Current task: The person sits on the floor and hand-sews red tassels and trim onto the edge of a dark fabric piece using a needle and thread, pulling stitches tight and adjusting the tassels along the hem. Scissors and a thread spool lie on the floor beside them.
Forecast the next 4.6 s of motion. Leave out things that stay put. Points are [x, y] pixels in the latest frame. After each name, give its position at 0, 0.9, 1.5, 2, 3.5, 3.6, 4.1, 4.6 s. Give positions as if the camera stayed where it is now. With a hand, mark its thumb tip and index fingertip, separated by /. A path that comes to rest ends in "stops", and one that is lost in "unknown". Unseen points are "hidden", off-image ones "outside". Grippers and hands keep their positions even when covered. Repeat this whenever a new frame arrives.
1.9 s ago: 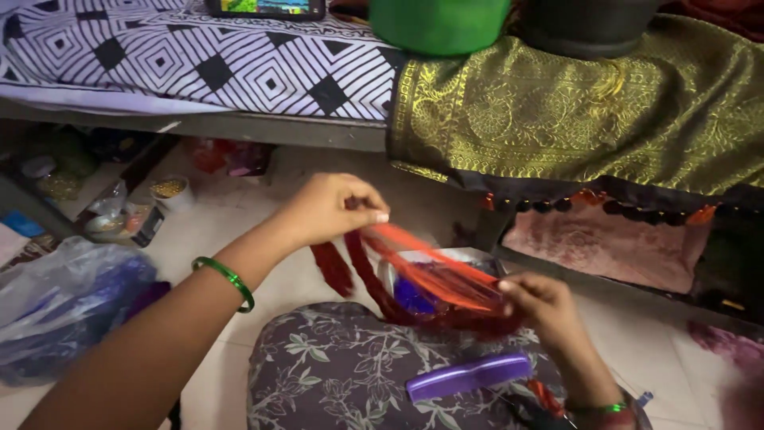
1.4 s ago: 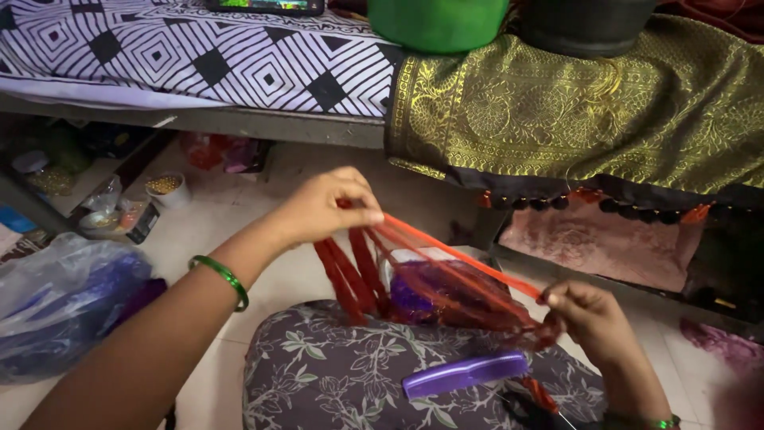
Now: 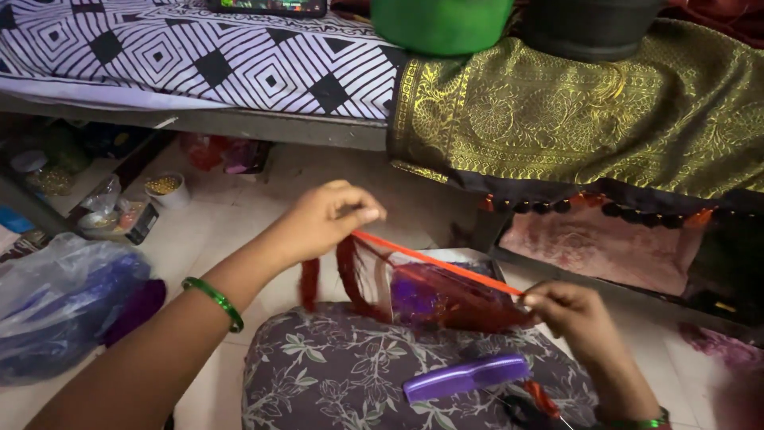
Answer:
thin red-orange thread strands: [400, 257] [416, 259] [406, 282] [422, 248] [418, 320] [418, 323] [405, 329] [379, 234]
left hand: [377, 223]/[381, 218] [387, 225]/[375, 220] [425, 250]/[417, 246] [406, 234]/[401, 230] [374, 297]/[368, 313] [383, 301]/[375, 319] [383, 306]/[379, 320] [362, 200]/[363, 217]
right hand: [530, 300]/[523, 301] [529, 354]/[517, 304] [422, 274]/[421, 226] [481, 251]/[476, 224] [551, 317]/[553, 327] [538, 310]/[549, 324] [543, 345]/[546, 349] [672, 336]/[668, 323]

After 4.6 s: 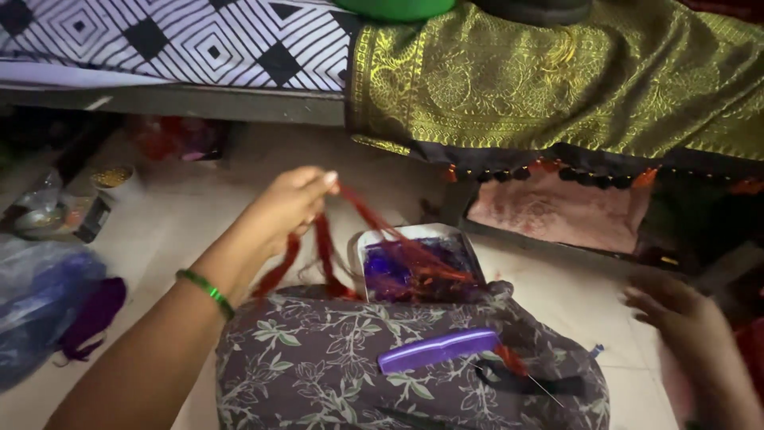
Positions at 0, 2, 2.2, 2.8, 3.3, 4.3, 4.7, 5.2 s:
thin red-orange thread strands: [346, 209] [218, 252] [265, 347] [255, 338] stops
thick red-orange thread skein: hidden hidden [594, 278] [481, 302] [372, 326] [390, 318] [437, 374] [403, 355]
left hand: [331, 178]/[333, 196] [270, 286]/[265, 294] [301, 378]/[298, 380] [430, 373]/[425, 279] [290, 337]/[283, 329] [374, 312]/[389, 325] [424, 364]/[429, 375] [401, 332]/[420, 348]
right hand: [635, 294]/[631, 282] [654, 201]/[629, 209] [631, 221]/[611, 225] [425, 337]/[411, 326] [471, 339]/[466, 349] [445, 356]/[443, 350] [448, 362]/[446, 361] [434, 338]/[423, 322]

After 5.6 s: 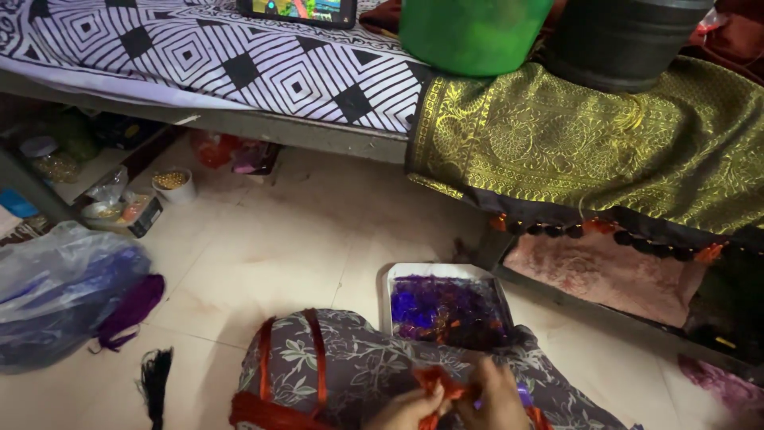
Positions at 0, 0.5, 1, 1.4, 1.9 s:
thick red-orange thread skein: [439, 386] [454, 404] [472, 425] [491, 390] [515, 389]
left hand: [435, 382]/[448, 399] [431, 408]/[434, 426] [459, 407]/[473, 423] [445, 379]/[444, 378] [490, 419]/[495, 425]
right hand: [461, 403]/[467, 354] [436, 422]/[420, 398] [473, 427]/[460, 406] [566, 373]/[543, 380] [537, 360]/[512, 345]

